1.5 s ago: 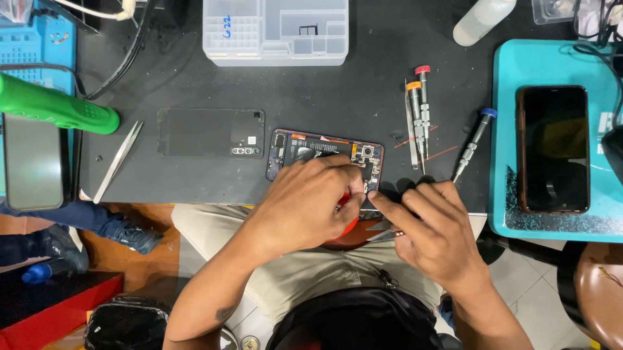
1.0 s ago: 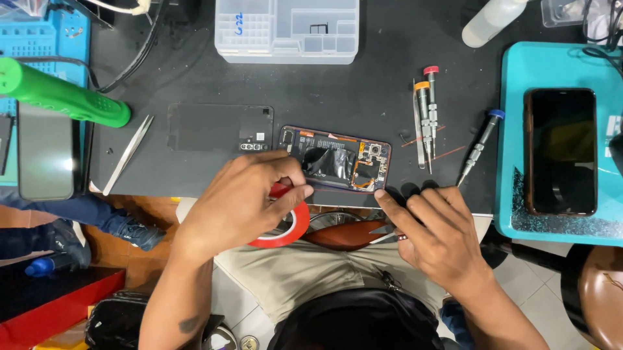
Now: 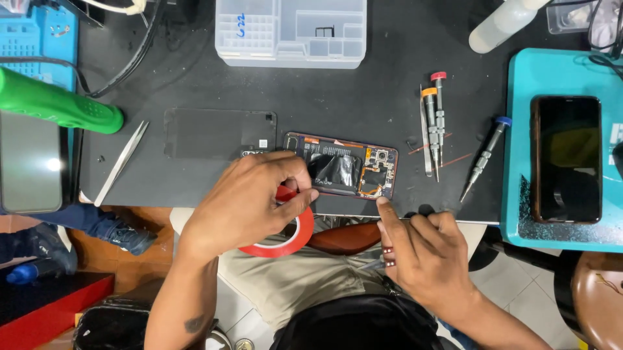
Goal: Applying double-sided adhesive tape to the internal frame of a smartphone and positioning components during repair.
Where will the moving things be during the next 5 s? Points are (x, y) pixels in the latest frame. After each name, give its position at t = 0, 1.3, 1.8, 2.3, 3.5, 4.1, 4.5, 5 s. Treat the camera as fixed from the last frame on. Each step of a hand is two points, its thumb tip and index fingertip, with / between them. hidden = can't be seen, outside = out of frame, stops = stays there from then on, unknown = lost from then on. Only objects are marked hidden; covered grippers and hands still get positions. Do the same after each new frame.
red-handled thread snips: (386, 257) (384, 260) (384, 260) (366, 256) (342, 246) (352, 244) (368, 247) (369, 246)
left hand: (311, 192)/(293, 197) (311, 192)/(296, 193) (307, 192)/(294, 194) (307, 192)/(292, 196) (300, 191)/(289, 194) (300, 194)/(290, 203) (301, 192)/(291, 201) (296, 196)/(295, 204)
right hand: (386, 227)/(384, 203) (408, 238)/(382, 203) (408, 236)/(381, 203) (384, 235)/(357, 198) (328, 215)/(321, 193) (347, 215)/(332, 195) (360, 217)/(349, 196) (375, 220)/(348, 199)

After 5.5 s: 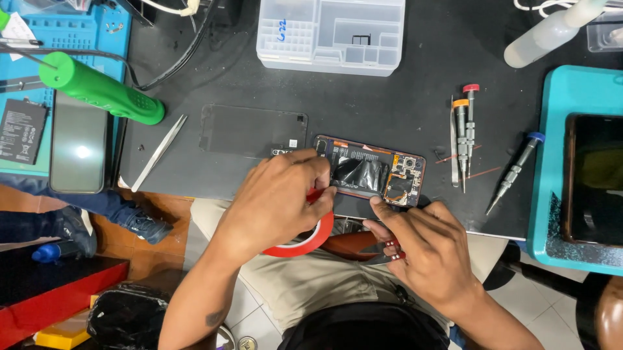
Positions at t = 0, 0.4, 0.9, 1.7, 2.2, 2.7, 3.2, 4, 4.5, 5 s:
red tape roll: (296, 225) (297, 225) (294, 220) (278, 221) (276, 223) (273, 214) (274, 212) (269, 211) stops
red-handled thread snips: (390, 251) (383, 250) (362, 240) (359, 243) (338, 236) (352, 241) (359, 241) (353, 236) (345, 232) (354, 222)
left hand: (328, 189)/(315, 193) (326, 193)/(313, 195) (322, 191)/(312, 192) (308, 186)/(290, 188) (303, 187)/(292, 188) (303, 185)/(287, 190) (310, 184)/(293, 185) (302, 183)/(291, 187) (299, 183)/(286, 189) (298, 180)/(289, 187)
right hand: (390, 224)/(373, 200) (379, 220)/(373, 203) (346, 215)/(343, 195) (348, 217)/(343, 194) (327, 212)/(322, 190) (338, 219)/(330, 192) (352, 216)/(337, 194) (351, 211)/(338, 197) (365, 199)/(326, 191) (357, 216)/(333, 186)

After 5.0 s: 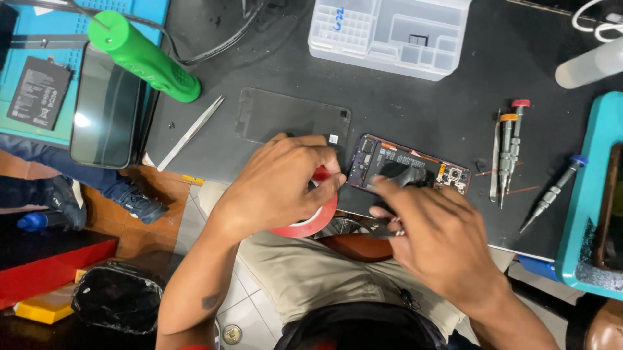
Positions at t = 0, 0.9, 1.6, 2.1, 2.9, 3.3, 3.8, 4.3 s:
red tape roll: (301, 204) (306, 204) (303, 204) (300, 205) (279, 225) (326, 256) (341, 240) (365, 258)
red-handled thread snips: (393, 227) (371, 202) (367, 195) (366, 199) (363, 227) (438, 250) (459, 232) (488, 239)
opened smartphone: (410, 172) (410, 172) (410, 172) (410, 172) (410, 172) (412, 179) (420, 175) (405, 159)
left hand: (339, 178)/(327, 185) (335, 177)/(332, 183) (332, 179)/(327, 184) (327, 180)/(324, 183) (301, 202)/(297, 208) (345, 242)/(344, 239) (370, 215)/(366, 212) (383, 239)/(378, 242)
right hand: (395, 222)/(376, 189) (358, 199)/(374, 194) (359, 194)/(374, 199) (353, 203)/(371, 194) (377, 219)/(358, 195) (435, 245)/(438, 228) (441, 229)/(455, 212) (450, 222)/(458, 204)

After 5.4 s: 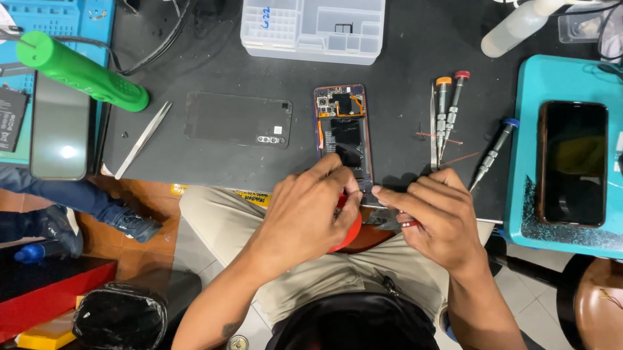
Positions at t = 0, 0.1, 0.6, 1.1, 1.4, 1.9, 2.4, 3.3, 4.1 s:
red tape roll: (333, 224) (333, 224) (334, 219) (298, 212) (298, 212) (298, 213) (296, 211) stops
red-handled thread snips: (405, 222) (402, 225) (391, 227) (391, 226) (389, 226) (385, 225) (371, 223) (362, 227) (351, 223)
left hand: (355, 194)/(348, 196) (355, 194)/(348, 196) (358, 194)/(348, 192) (315, 197)/(309, 198) (316, 196)/(308, 199) (314, 197)/(307, 198) (310, 199)/(306, 199) (308, 201)/(305, 201) (307, 197)/(301, 197)
right hand: (410, 202)/(378, 192) (409, 194)/(374, 191) (403, 201)/(372, 189) (401, 199)/(371, 189) (402, 197)/(370, 189) (400, 200)/(372, 191) (377, 196)/(364, 192) (367, 197)/(351, 193) (374, 195)/(335, 192)

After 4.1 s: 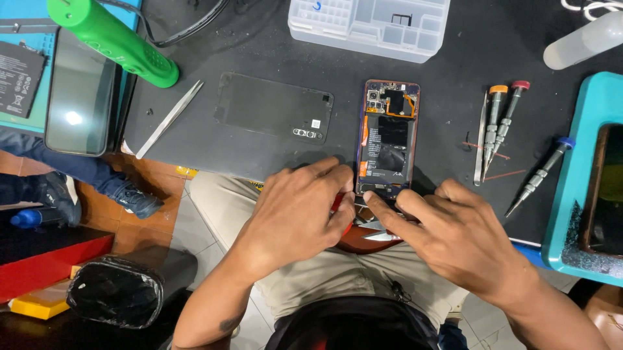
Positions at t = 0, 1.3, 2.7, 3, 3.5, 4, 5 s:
red tape roll: (328, 209) (338, 211) (339, 259) (360, 267) (395, 280) (389, 284) (400, 301)
red-handled thread snips: (391, 232) (382, 206) (457, 201) (464, 192) (470, 195) stops
left hand: (344, 199)/(336, 197) (344, 203)/(345, 204) (348, 249)/(341, 246) (346, 241)/(337, 244) (408, 297)/(393, 289) (400, 294)/(391, 283) (395, 338)/(372, 321)
right hand: (417, 204)/(372, 197) (368, 210)/(384, 201) (441, 200)/(461, 177) (452, 180)/(467, 173) (405, 280)/(411, 287) (398, 284)/(408, 294) (434, 310)/(414, 303)

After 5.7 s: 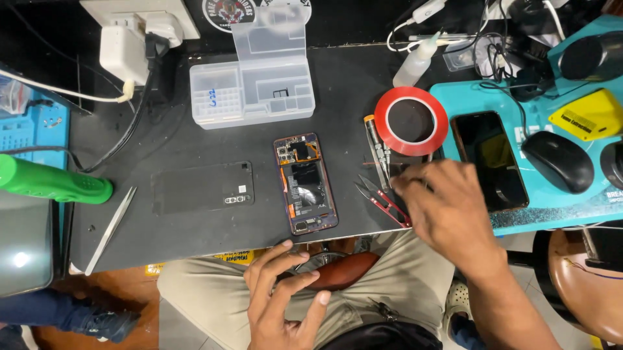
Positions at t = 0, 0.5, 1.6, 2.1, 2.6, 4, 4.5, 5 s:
metal tweezers: (376, 158) (374, 137) (372, 136) (382, 145) stops
long red tape strip: hidden hidden hidden (385, 179) (399, 192) (426, 185) (422, 188) hidden
left hand: (325, 288)/(317, 277) (325, 278)/(320, 273) (327, 276)/(320, 274) (340, 276)/(334, 275) (343, 276)/(337, 275) (328, 275)/(326, 280) (313, 277)/(314, 282) (304, 282)/(304, 288)
right hand: (399, 188)/(396, 184) (406, 170)/(387, 156) (389, 160)/(377, 169) (416, 179)/(398, 172) (407, 186)/(405, 190) (468, 152)/(466, 151) (426, 159)/(423, 153) (401, 178)/(395, 153)

